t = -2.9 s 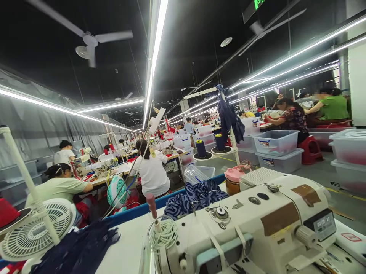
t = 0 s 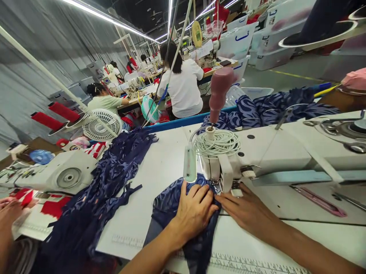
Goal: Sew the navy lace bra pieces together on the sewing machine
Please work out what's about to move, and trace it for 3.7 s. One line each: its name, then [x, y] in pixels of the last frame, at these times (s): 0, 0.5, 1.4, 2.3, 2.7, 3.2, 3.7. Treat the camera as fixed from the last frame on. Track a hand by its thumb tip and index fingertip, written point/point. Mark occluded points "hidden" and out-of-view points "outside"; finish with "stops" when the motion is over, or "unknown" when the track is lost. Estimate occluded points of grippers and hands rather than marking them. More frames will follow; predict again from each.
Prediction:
navy lace bra: [180, 217] [182, 216] [179, 203] [180, 227] outside [217, 219] [220, 214]
left hand: [215, 206]/[214, 194] [213, 203]/[214, 193] [201, 188]/[209, 188] [206, 261]/[212, 263] outside outside/[206, 235] [232, 257]/[220, 218]
right hand: [226, 201]/[213, 198] [229, 202]/[213, 194] [231, 196]/[217, 192] [225, 238]/[210, 236] unknown

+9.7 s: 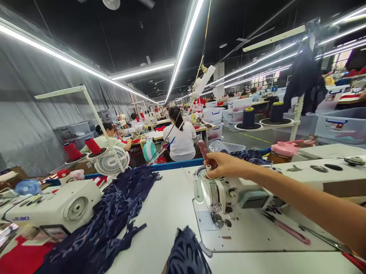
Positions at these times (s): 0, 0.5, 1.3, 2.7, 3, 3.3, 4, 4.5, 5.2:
bundle of navy lace pieces: hidden [185, 263] outside outside outside outside [199, 263] [195, 269] [147, 182]

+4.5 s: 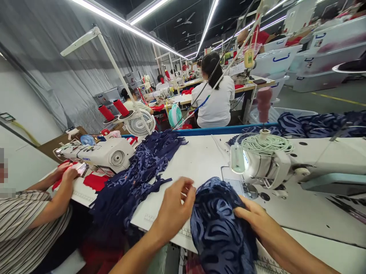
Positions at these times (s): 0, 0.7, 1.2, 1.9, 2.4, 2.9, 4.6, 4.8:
bundle of navy lace pieces: [223, 227] [173, 146] [194, 150] [191, 151] stops
navy lace cup piece: hidden hidden hidden [216, 170] [223, 203] [222, 194] [218, 176] [217, 175]
left hand: [201, 190]/[198, 184] [183, 150]/[183, 148] [202, 158]/[199, 151] [214, 173]/[212, 176] [231, 196]/[225, 183] [235, 189]/[231, 180] [229, 195]/[248, 200] [230, 189]/[246, 192]
right hand: [230, 209]/[219, 193] [244, 211]/[235, 205] unknown

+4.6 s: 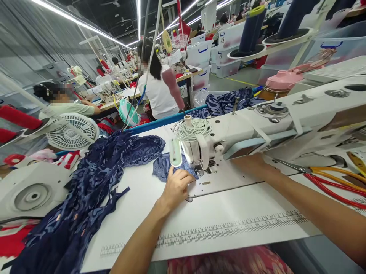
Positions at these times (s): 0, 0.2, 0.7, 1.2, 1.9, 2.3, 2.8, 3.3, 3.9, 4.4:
left hand: [181, 183]/[195, 181] [180, 178]/[192, 175] [179, 173]/[188, 172] [176, 172]/[185, 171] [199, 184]/[200, 184] [192, 178]/[192, 183] [195, 176]/[194, 183] [189, 172]/[191, 178] [192, 176]/[194, 178] [190, 175]/[194, 178]

